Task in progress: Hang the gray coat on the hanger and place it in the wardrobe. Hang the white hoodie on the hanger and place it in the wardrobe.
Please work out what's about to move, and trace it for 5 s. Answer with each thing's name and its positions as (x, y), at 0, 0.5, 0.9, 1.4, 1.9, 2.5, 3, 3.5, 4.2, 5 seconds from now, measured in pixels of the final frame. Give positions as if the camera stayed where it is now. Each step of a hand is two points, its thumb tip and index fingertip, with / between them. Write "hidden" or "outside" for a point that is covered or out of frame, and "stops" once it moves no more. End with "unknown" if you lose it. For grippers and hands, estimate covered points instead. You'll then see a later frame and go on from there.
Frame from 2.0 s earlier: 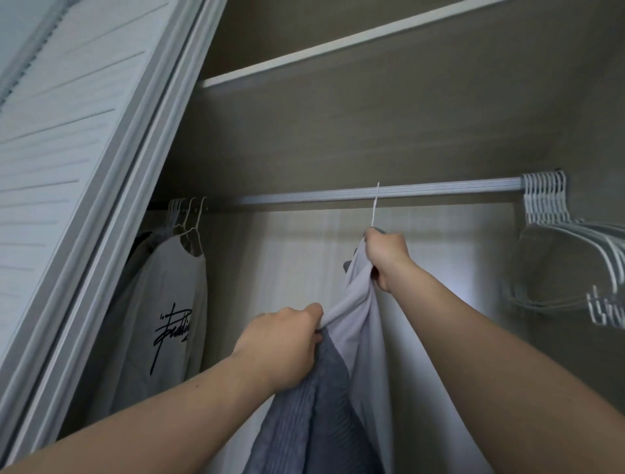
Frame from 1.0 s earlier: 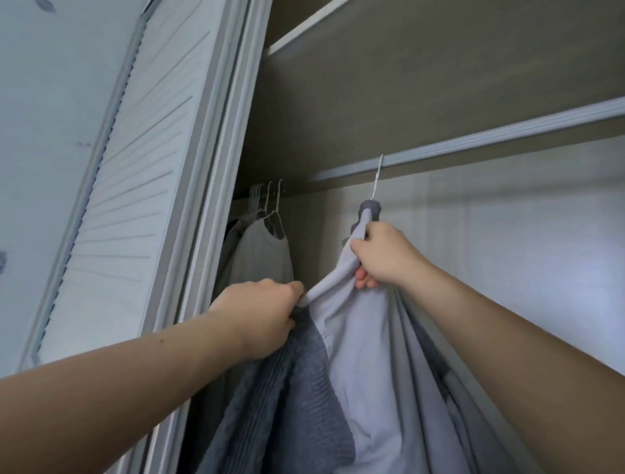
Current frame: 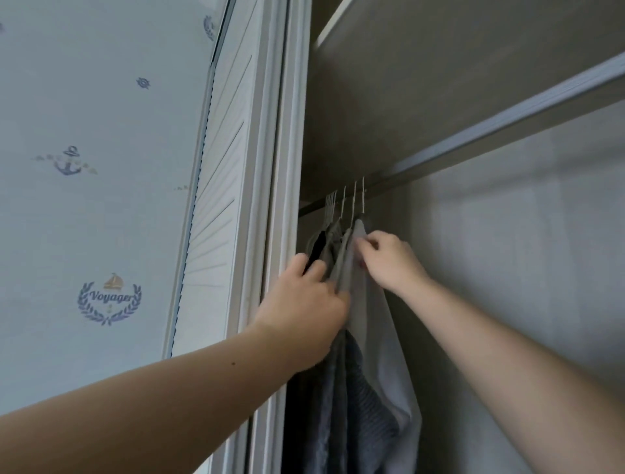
gray two-tone coat: (366, 371) (379, 465) (379, 465) hidden hidden hidden hidden hidden hidden hidden
white wire coat hanger: (363, 210) (337, 179) hidden hidden hidden hidden hidden hidden hidden hidden
left hand: (332, 315)/(331, 296) (134, 314)/(168, 223) unknown
right hand: (357, 236)/(355, 240) (217, 203)/(251, 141) unknown

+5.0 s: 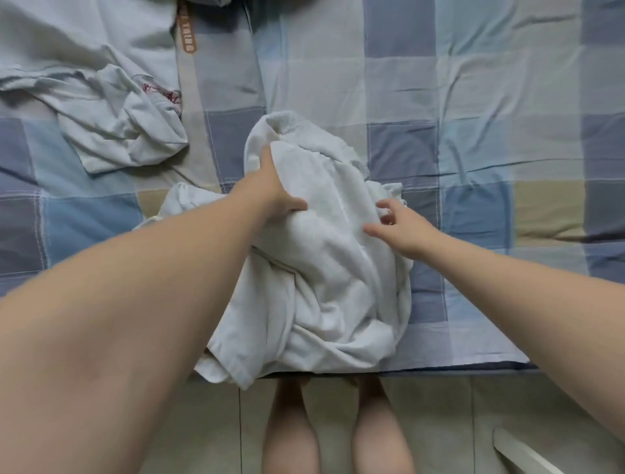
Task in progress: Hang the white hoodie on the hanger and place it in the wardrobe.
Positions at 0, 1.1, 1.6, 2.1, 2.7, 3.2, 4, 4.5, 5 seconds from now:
left hand: (304, 204)/(263, 148) outside unknown
right hand: (361, 226)/(375, 203) (428, 359)/(413, 336) unknown

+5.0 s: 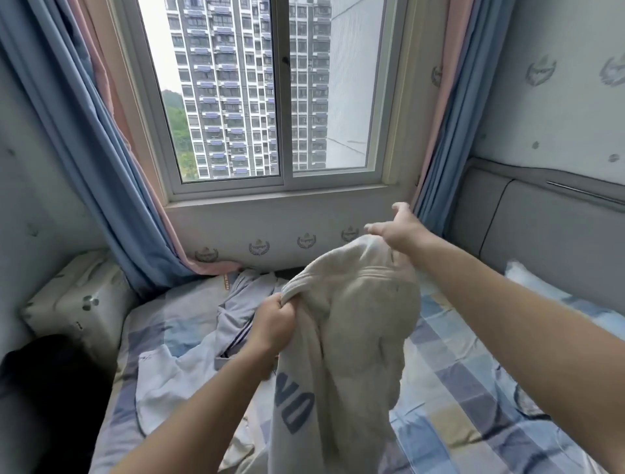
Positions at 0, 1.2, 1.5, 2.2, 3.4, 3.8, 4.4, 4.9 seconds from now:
white hoodie with blue letters: (342, 352) (348, 372) (349, 372) (319, 464) outside (322, 451) (337, 444) (351, 440)
left hand: (296, 295)/(297, 315) (314, 304)/(301, 337) (324, 320)/(313, 332) (313, 372)/(333, 387) (307, 390)/(311, 394) (295, 388)/(316, 402) outside/(311, 473) (304, 413)/(311, 411)
right hand: (365, 226)/(386, 212) (377, 277)/(366, 278) (374, 266)/(371, 280) (343, 428)/(348, 394) (359, 427)/(368, 396) outside/(349, 418) (384, 404)/(365, 397) (407, 401)/(384, 390)

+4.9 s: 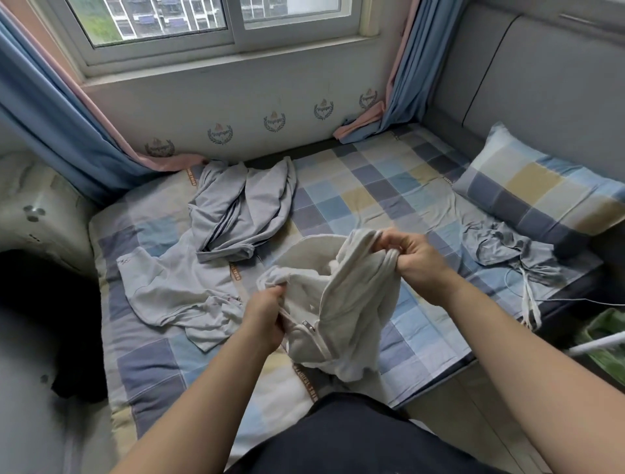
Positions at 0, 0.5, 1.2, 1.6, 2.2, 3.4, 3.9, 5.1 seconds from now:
white hoodie with blue letters: (337, 303) (335, 315) (337, 303) (355, 273) (353, 215) hidden hidden hidden
left hand: (289, 287)/(296, 284) (295, 271)/(314, 264) (293, 290)/(317, 276) (309, 271)/(317, 258) (343, 188)/(322, 174) unknown
right hand: (392, 263)/(369, 257) (357, 276)/(362, 286) (378, 220)/(429, 200) (404, 150)/(403, 149) outside/(341, 1) unknown

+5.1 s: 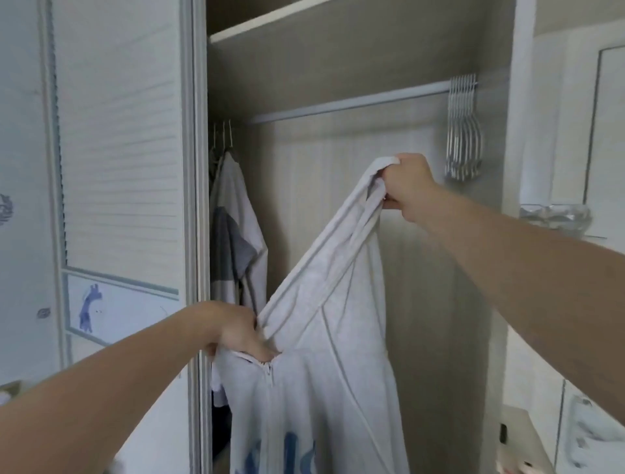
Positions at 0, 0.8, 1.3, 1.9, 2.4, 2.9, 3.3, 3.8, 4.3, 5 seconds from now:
white hoodie with blue letters: (322, 362) (338, 284) (349, 249) (355, 242) (349, 255) (367, 319) outside outside hidden hidden
white wire hanger: hidden hidden hidden (438, 134) (406, 131) (454, 183) outside hidden hidden hidden
left hand: (280, 363)/(257, 355) (335, 207)/(343, 199) (349, 165)/(344, 159) (353, 170)/(350, 172) (348, 166)/(349, 170) (358, 176)/(359, 182) (398, 285)/(398, 295) outside outside unknown
right hand: (383, 180)/(372, 173) (388, 158)/(387, 158) (445, 127)/(445, 116) (455, 110)/(459, 103) (437, 133)/(420, 135) (533, 196)/(509, 196) outside unknown

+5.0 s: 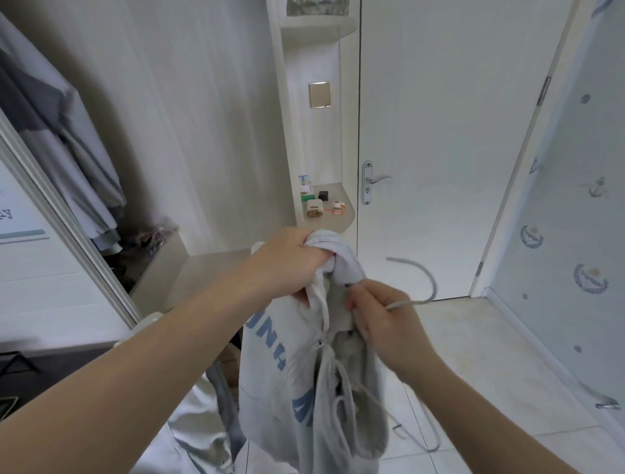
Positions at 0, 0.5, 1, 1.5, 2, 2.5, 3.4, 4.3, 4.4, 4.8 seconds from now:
white hoodie with blue letters: (312, 366) (333, 339) (348, 367) (336, 382) (329, 418) (314, 440) (347, 454) (335, 429) (335, 429) (352, 426)
white wire hanger: (376, 342) (396, 329) (398, 331) (406, 321) (366, 300) (335, 335) (332, 368) (318, 330) (335, 340) (336, 335)
left hand: (332, 247)/(333, 252) (296, 211)/(301, 227) (372, 274)/(347, 279) (356, 284)/(344, 287) (318, 300)/(322, 310) (293, 338)/(297, 348) (298, 392)/(290, 414) (281, 346)/(286, 345) (301, 354)/(306, 355) (300, 347)/(309, 349)
right hand: (355, 287)/(353, 314) (394, 297)/(397, 324) (372, 279)/(375, 308) (387, 270)/(416, 291) (360, 362)/(353, 349) (335, 459)/(343, 443) (420, 375)/(398, 369) (392, 357)/(409, 363) (369, 363)/(385, 367) (349, 337)/(378, 352)

